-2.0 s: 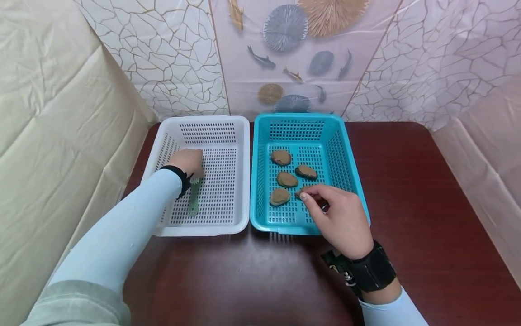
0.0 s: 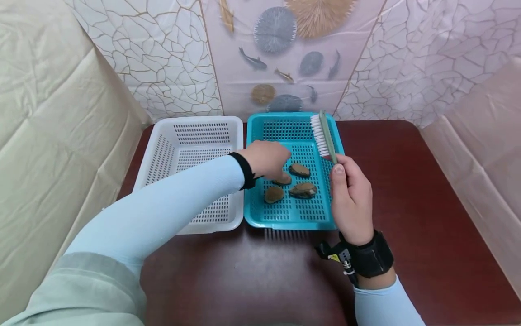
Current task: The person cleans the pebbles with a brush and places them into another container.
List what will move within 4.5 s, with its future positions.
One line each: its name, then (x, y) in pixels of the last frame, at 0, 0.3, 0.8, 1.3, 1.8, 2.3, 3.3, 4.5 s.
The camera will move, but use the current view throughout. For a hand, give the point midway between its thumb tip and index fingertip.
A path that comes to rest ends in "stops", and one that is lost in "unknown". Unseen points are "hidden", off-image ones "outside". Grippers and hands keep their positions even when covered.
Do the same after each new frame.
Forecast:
green scrub brush with white bristles: (331, 152) (335, 153) (343, 159) (343, 160) (339, 162) (288, 178) (287, 178) (296, 184)
round mud-coated pale green pebble: (274, 195) (274, 195) (277, 186) (281, 175) (286, 163) (254, 174) (256, 175) (259, 174)
left hand: (292, 175) (291, 186) (287, 192) unknown
right hand: (336, 161) (338, 165) (345, 171) (347, 172) (344, 170) (301, 180) (296, 183) (303, 184)

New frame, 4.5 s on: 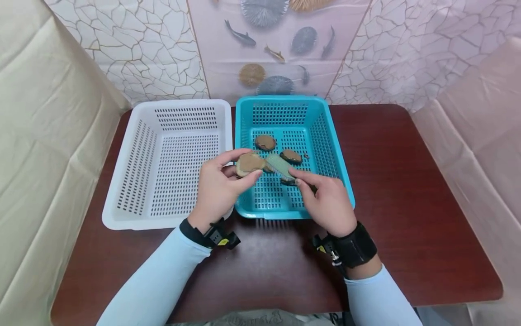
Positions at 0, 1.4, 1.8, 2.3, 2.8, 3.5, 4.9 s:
green scrub brush with white bristles: (290, 173) (285, 173) (278, 172) (285, 173) (277, 174) stops
round mud-coated pale green pebble: (251, 163) (252, 170) (254, 173) (250, 169) (250, 171) (244, 168) (249, 167)
left hand: (263, 163) (262, 169) (259, 172) (256, 170) (260, 169) (257, 168) (255, 156)
right hand: (297, 173) (292, 176) (290, 176) (292, 175) (286, 180) stops

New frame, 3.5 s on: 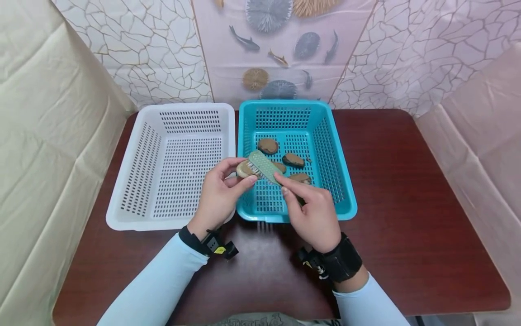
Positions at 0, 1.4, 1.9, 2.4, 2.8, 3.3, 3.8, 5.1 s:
green scrub brush with white bristles: (275, 176) (277, 176) (288, 171) (290, 174) (277, 180) (280, 175) (284, 175) (288, 173)
round mud-coated pale green pebble: (247, 170) (251, 169) (251, 170) (252, 167) (251, 165) (249, 156) (248, 156) (250, 165)
left hand: (259, 170) (257, 158) (256, 157) (258, 156) (256, 154) (255, 151) (253, 150) (254, 160)

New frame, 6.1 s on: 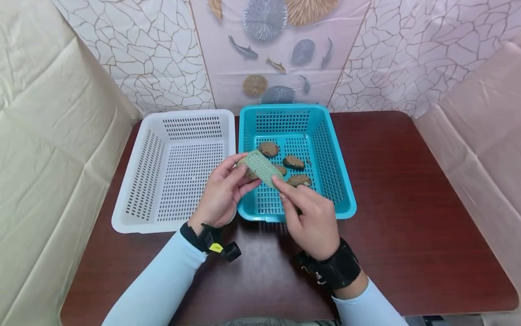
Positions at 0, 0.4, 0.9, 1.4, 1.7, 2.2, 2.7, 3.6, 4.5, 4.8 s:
green scrub brush with white bristles: (274, 177) (284, 176) (287, 173) (288, 173) (280, 175) (276, 179) (296, 173) (306, 173) (317, 168) (325, 168)
round mud-coated pale green pebble: (247, 168) (244, 167) (247, 169) (247, 166) (247, 165) (246, 165) (231, 158) (213, 184) (205, 188) (205, 188)
left hand: (254, 160) (252, 162) (258, 168) (255, 162) (250, 159) (246, 158) (229, 152) (219, 177) (232, 158) (270, 156)
right hand: (286, 185) (292, 182) (292, 182) (292, 181) (287, 182) (285, 184) (303, 178) (313, 179) (325, 175) (333, 175)

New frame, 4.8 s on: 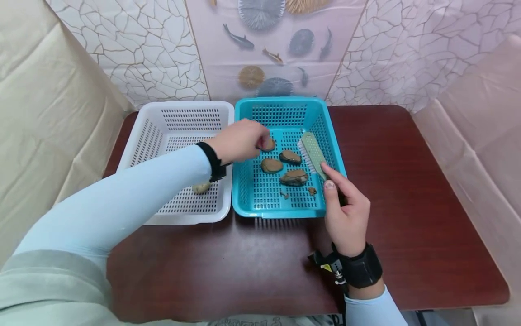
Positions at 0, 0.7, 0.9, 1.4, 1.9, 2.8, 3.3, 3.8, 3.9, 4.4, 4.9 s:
green scrub brush with white bristles: (322, 165) (333, 168) (336, 169) (329, 166) (292, 169) (284, 163) (293, 163) (289, 170) (289, 168) (288, 171) (283, 171)
oblong mud-coated dark streaked pebble: (294, 177) (312, 178) (313, 179) (310, 158) (249, 171) (247, 156) (242, 160) (237, 161) (235, 162) (242, 165) (242, 165)
left hand: (266, 152) (301, 182) (300, 180) (297, 163) (259, 166) (258, 160) (257, 163) (255, 163) (255, 162) (258, 167) (259, 165)
right hand: (330, 173) (342, 176) (344, 177) (336, 174) (303, 177) (294, 172) (299, 167) (294, 174) stops

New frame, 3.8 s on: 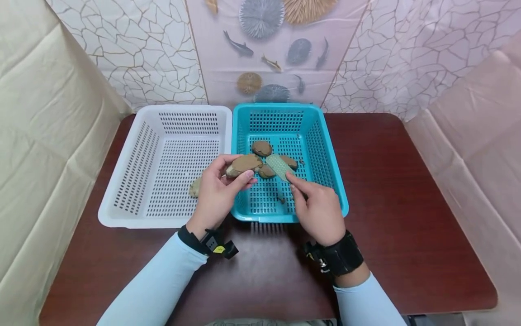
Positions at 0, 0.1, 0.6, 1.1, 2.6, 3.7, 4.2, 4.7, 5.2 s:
green scrub brush with white bristles: (287, 175) (287, 173) (286, 175) (281, 176) (299, 164) (286, 174) (287, 179) (284, 178) (285, 184)
oblong mud-coated dark streaked pebble: (243, 166) (243, 166) (250, 169) (249, 169) (258, 171) (254, 170) (251, 166) (251, 169) (244, 169)
right hand: (292, 179) (294, 180) (293, 180) (290, 179) (303, 169) (295, 179) (293, 182) (293, 186) (291, 189)

